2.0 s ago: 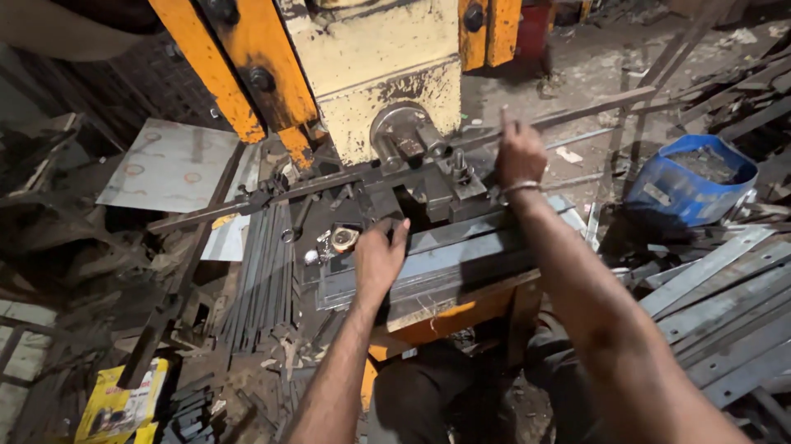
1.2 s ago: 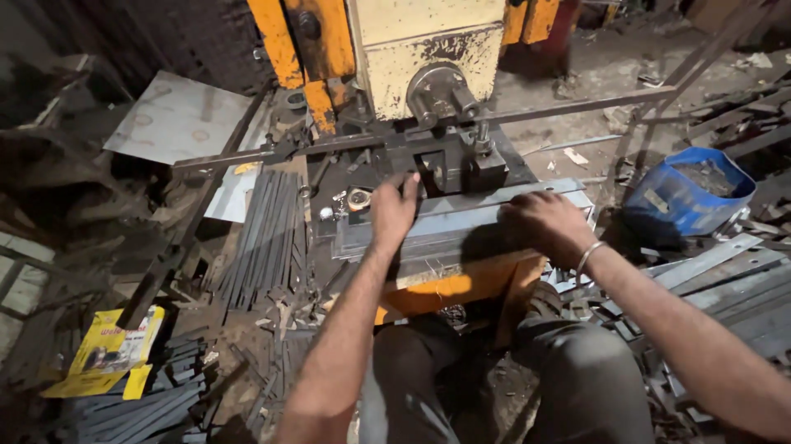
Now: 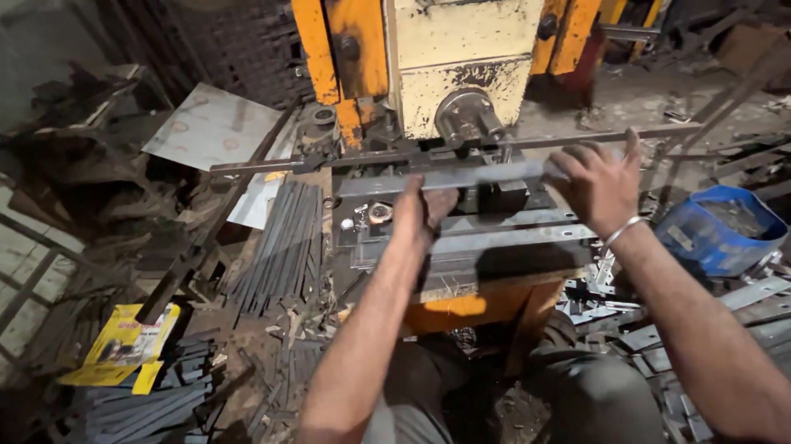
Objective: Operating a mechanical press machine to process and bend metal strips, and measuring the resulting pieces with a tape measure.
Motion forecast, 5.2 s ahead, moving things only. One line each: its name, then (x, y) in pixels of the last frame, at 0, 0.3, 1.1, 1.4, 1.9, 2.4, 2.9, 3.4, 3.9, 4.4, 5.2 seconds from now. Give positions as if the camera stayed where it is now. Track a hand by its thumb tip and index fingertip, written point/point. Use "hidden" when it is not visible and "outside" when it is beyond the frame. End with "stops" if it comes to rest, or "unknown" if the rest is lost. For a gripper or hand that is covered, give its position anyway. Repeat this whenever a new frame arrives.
flat gray metal strip: (476, 176) (470, 152) (460, 152) (459, 151) (467, 146) (464, 146) stops
left hand: (419, 178)/(436, 183) (417, 150)/(432, 154) (404, 159)/(409, 159) (397, 157)/(405, 161) (392, 156)/(400, 156) (388, 157)/(391, 157) stops
right hand: (548, 175)/(554, 159) (538, 148)/(544, 128) (529, 156)/(537, 139) (533, 154)/(540, 137) (532, 151)/(560, 134) (535, 150)/(556, 142) (535, 142)/(553, 133) (536, 145)/(552, 136) stops

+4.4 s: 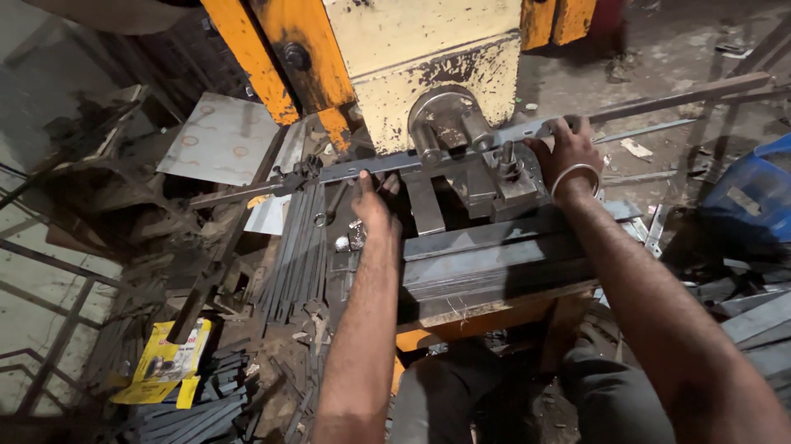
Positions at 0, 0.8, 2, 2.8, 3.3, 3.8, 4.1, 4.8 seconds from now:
flat gray metal strip: (442, 153) (442, 147) (440, 151) (438, 152) (445, 152) (508, 136) (502, 134) hidden
left hand: (361, 173)/(369, 168) (360, 173)/(368, 169) (362, 172)/(368, 167) (342, 170)/(352, 175) (341, 178)/(345, 184) (461, 173)/(454, 193) (479, 160)/(464, 172) (442, 255)/(436, 255)
right hand: (525, 142)/(547, 128) (529, 141)/(549, 131) (523, 141)/(540, 131) (519, 146)/(541, 126) (521, 135)/(539, 115) (516, 153)/(503, 134) (523, 144)/(522, 120) (541, 130)/(548, 121)

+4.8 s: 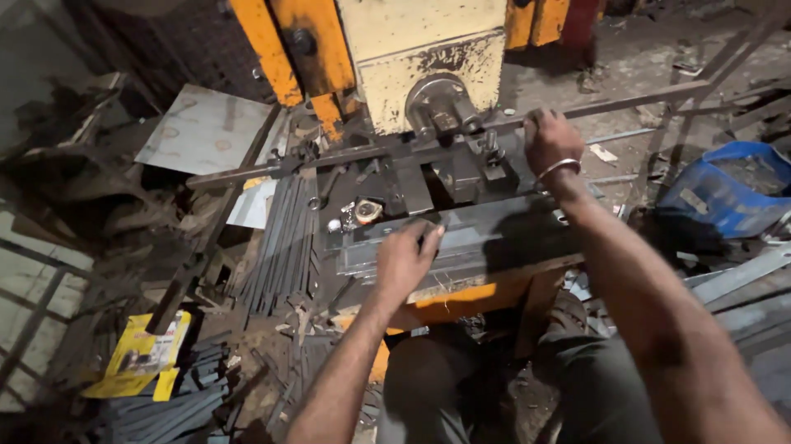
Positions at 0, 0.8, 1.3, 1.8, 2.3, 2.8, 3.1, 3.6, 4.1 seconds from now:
flat gray metal strip: (476, 215) (468, 200) (449, 179) (432, 150) (433, 145) stops
left hand: (438, 229)/(431, 232) (435, 238)/(429, 238) (386, 186)/(408, 202) (362, 154)/(372, 151) (361, 156)/(368, 153) (359, 151)/(372, 155) (365, 153)/(372, 152) (362, 152)/(370, 154) (364, 156)/(371, 159)
right hand: (525, 119)/(531, 112) (518, 209)/(521, 173) (499, 181)/(506, 152) (509, 136)/(516, 118) (503, 141)/(509, 131) (508, 142)/(515, 128) (509, 145)/(513, 132) (506, 137)/(510, 128) (502, 137)/(510, 131)

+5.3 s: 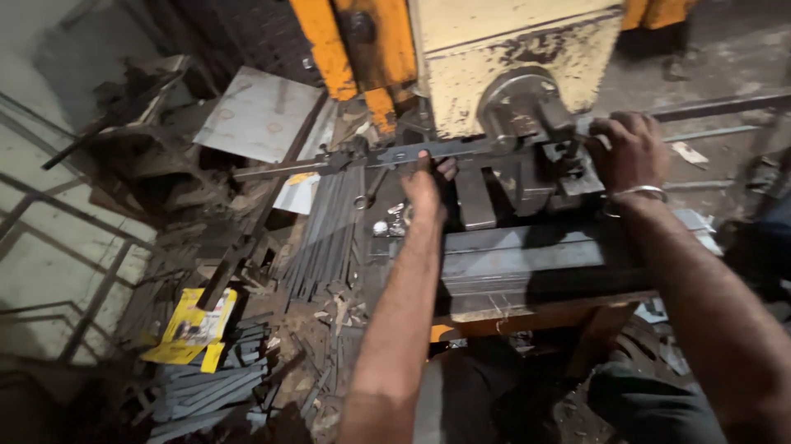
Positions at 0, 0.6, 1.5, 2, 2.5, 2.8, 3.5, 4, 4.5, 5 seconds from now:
flat gray metal strip: (497, 143) (502, 142) (504, 140) (499, 142) (498, 138) (535, 133) (591, 107) hidden hidden hidden
left hand: (422, 151)/(427, 154) (426, 150)/(433, 152) (427, 147)/(432, 148) (397, 150)/(407, 152) (383, 152)/(376, 155) (456, 171)/(457, 173) (505, 196)/(494, 214) (505, 227)/(485, 218) (512, 242)/(490, 221) (485, 286)/(487, 287)
right hand: (586, 139)/(594, 133) (590, 144)/(600, 139) (586, 138)/(600, 128) (586, 138)/(601, 120) (587, 136)/(586, 120) (568, 139)/(594, 99) (590, 123)/(590, 113) (603, 119)/(610, 115) (605, 210)/(610, 189) (578, 258)/(574, 234)

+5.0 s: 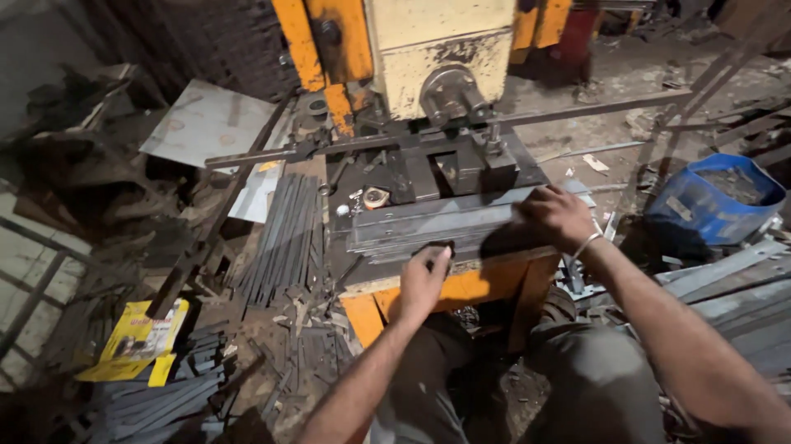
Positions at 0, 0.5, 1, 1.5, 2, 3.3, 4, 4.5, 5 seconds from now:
flat gray metal strip: (470, 205) (470, 213) (480, 205) (467, 132) (458, 134) stops
left hand: (447, 251)/(448, 254) (436, 226)/(452, 237) (430, 208)/(447, 212) (406, 137)/(420, 139) (414, 139)/(428, 147) (400, 136)/(414, 141) (401, 137)/(412, 141) stops
right hand: (519, 225)/(515, 207) (534, 226)/(525, 211) (533, 207)/(526, 194) (544, 119)/(547, 106) (536, 130)/(538, 119) stops

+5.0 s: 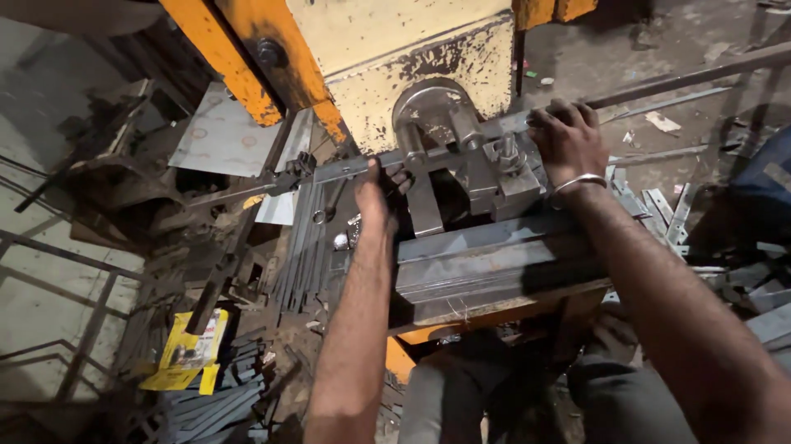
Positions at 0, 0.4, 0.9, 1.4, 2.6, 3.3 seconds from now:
flat gray metal strip: (439, 146) (437, 146) (434, 149) (437, 147) (469, 143) (501, 119)
left hand: (372, 161)/(385, 162) (373, 160)/(387, 158) (360, 160)/(375, 165) (338, 175)/(333, 174) (377, 205)/(362, 212) (475, 203)/(457, 164)
right hand: (530, 133)/(532, 114) (528, 133)/(528, 117) (524, 137)/(534, 115) (522, 139)/(543, 107) (524, 141)/(538, 112) (546, 130)/(545, 105)

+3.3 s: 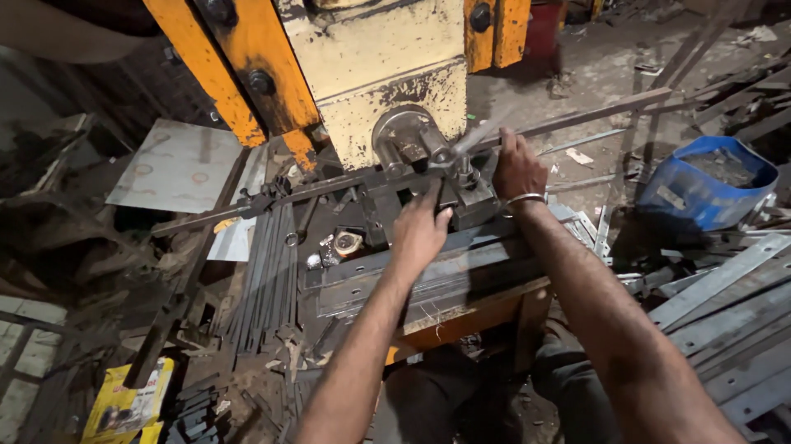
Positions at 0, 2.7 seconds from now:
left hand: (450, 212)/(433, 177) (475, 296)/(457, 281)
right hand: (505, 151)/(503, 131) (542, 239)/(552, 209)

